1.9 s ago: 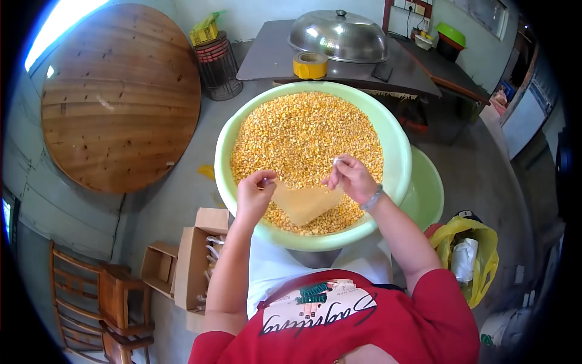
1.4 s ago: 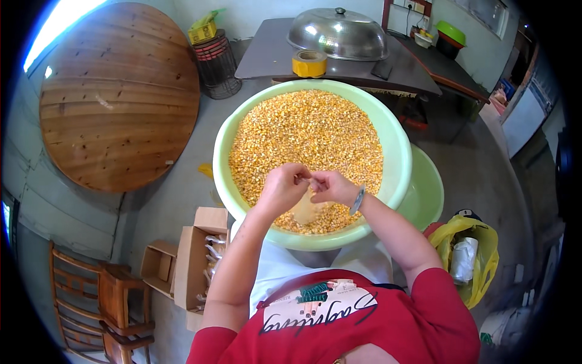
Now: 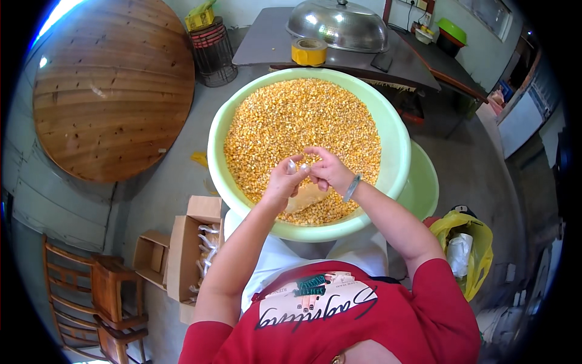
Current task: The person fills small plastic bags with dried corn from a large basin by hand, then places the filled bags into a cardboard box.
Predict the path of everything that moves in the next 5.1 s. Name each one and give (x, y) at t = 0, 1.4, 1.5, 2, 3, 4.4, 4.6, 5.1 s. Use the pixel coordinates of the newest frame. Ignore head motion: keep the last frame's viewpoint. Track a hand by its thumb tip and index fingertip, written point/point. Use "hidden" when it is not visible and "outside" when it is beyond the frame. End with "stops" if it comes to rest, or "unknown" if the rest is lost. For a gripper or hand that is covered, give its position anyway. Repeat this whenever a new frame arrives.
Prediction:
left hand: (304, 165)/(304, 168) (310, 173)/(309, 160) (305, 169)/(301, 148) (301, 190)/(305, 186) (290, 171)/(290, 169) (301, 175)/(301, 163) (307, 187)/(307, 176) (309, 189)/(306, 189)
right hand: (310, 170)/(305, 159) (300, 178)/(298, 182) (300, 171)/(302, 181) (303, 176)/(300, 185) (304, 177)/(301, 175) (303, 174)/(307, 178) (303, 172)/(308, 178) (314, 155)/(311, 158)

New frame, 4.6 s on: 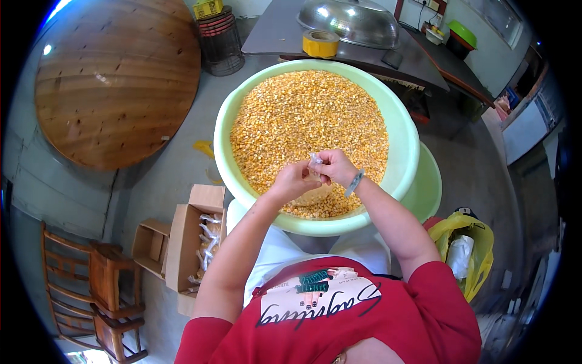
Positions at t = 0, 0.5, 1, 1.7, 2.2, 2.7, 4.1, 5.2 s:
small clear plastic bag of corn: (314, 189) (318, 186) (303, 180) (170, 230) (192, 260) (214, 224) stops
left hand: (314, 180)/(314, 169) (315, 182)/(312, 182) (306, 157)/(305, 164) (154, 211)/(159, 212) (177, 247)/(180, 247) (202, 219)/(202, 219) (225, 243)/(223, 237) (220, 235)/(219, 234)
right hand: (311, 164)/(315, 170) (322, 148)/(319, 151) (337, 138)/(333, 141) (333, 145)/(329, 148) (331, 152)/(328, 156) (332, 158)/(330, 161) (324, 170)/(324, 174) (322, 185)/(324, 188)

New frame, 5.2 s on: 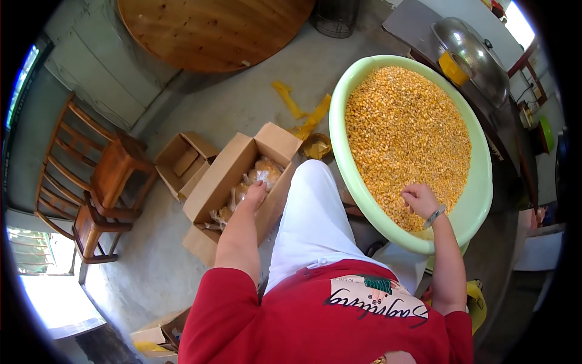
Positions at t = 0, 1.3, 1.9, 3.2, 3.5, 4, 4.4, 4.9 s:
empty clear plastic bag: hidden hidden hidden (460, 287) (457, 292) (451, 283) (451, 282) (421, 254)
roll of clear plastic bags: hidden (456, 320) (456, 320) (461, 322) (462, 324) (467, 325) (478, 328) (471, 321)
left hand: (265, 183)/(263, 182) (392, 212)/(396, 205) (372, 196)/(375, 184) (385, 191)/(384, 179) (434, 210)/(438, 207) (443, 260)/(437, 265) (445, 244)/(437, 256) (424, 205)/(416, 216)
right hand: (403, 194)/(402, 198) (401, 204)/(393, 192) (455, 226)/(451, 219) (461, 293)/(461, 291) (443, 278)/(444, 276) (432, 274)/(433, 272) (426, 270)/(427, 270) (458, 249)/(456, 241)

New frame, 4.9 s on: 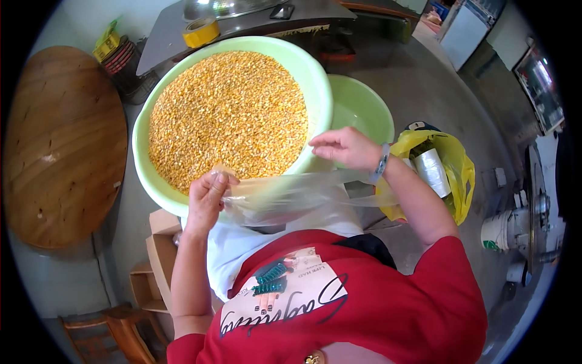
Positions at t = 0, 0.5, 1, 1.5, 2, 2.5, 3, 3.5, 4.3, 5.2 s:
empty clear plastic bag: (277, 198) (271, 186) (279, 184) (280, 189) (278, 192) (278, 192) (273, 191) (268, 192) (282, 193) (302, 207)
left hand: (223, 174)/(234, 184) (222, 163)/(230, 168) (302, 154)/(298, 126) (317, 163)/(315, 164) (318, 171)/(318, 172) (313, 168)/(318, 163) (313, 176)/(311, 170) (303, 164)/(302, 161) (318, 154)/(320, 122) (337, 197)/(339, 193)
right hand: (319, 149)/(313, 144) (315, 162)/(317, 166) (323, 156)/(324, 159) (326, 159)/(325, 160) (323, 163)/(323, 165) (326, 161)/(325, 164) (326, 169)/(321, 164) (354, 129)/(354, 123) (332, 179)/(332, 181) (347, 189)/(344, 188)

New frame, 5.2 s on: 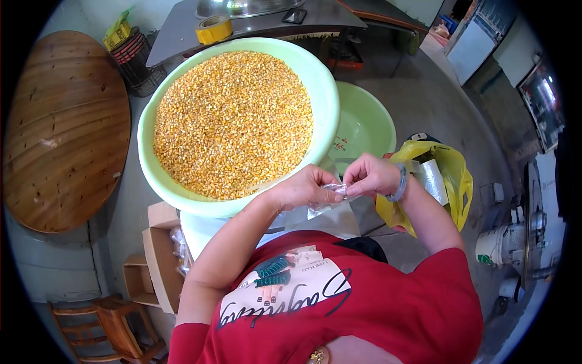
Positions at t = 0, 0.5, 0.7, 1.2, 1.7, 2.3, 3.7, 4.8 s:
empty clear plastic bag: (305, 207) (305, 212) (305, 214) (309, 211) (299, 207) (262, 169) (230, 156) (227, 146)
left hand: (339, 201)/(341, 196) (340, 210)/(343, 206) (341, 212)/(344, 207) (341, 203)/(349, 196) (338, 202)/(337, 199) (262, 113)/(272, 126) (204, 116)/(182, 105) (217, 120)/(220, 124)
right hand: (349, 193)/(347, 192) (350, 202)/(346, 200) (351, 203)/(347, 201) (360, 198)/(356, 196) (357, 198)/(350, 192) (364, 192)/(362, 187) (230, 125)/(231, 127) (225, 118)/(229, 118)

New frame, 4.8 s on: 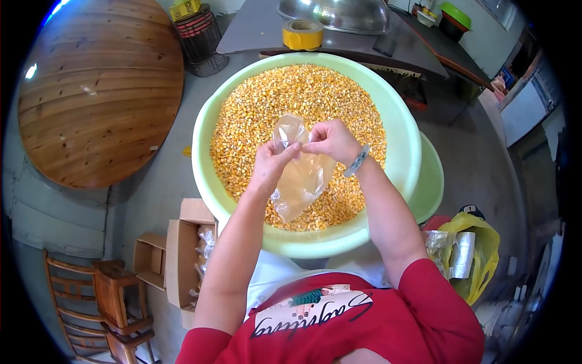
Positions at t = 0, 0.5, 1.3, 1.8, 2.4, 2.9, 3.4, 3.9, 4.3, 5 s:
empty clear plastic bag: (300, 177) (303, 181) (301, 181) (299, 181) (303, 181) (295, 162) (304, 142) (301, 137) (301, 143) (294, 142)
left hand: (297, 147)/(298, 151) (300, 149)/(300, 147) (295, 144)/(300, 144) (289, 138)/(293, 138) (289, 136)/(293, 136) (299, 144)/(298, 145) (286, 135)/(287, 138) (288, 147)/(285, 143) (294, 147)/(292, 147) (270, 144)/(265, 140)
right hand: (306, 147)/(309, 147) (305, 142)/(302, 141) (306, 150)/(304, 148) (303, 153)/(302, 152) (300, 157)/(304, 155) (295, 153)/(300, 146) (304, 136)/(304, 137) (305, 132)/(303, 126) (296, 139)/(295, 133) (312, 131)/(308, 128)

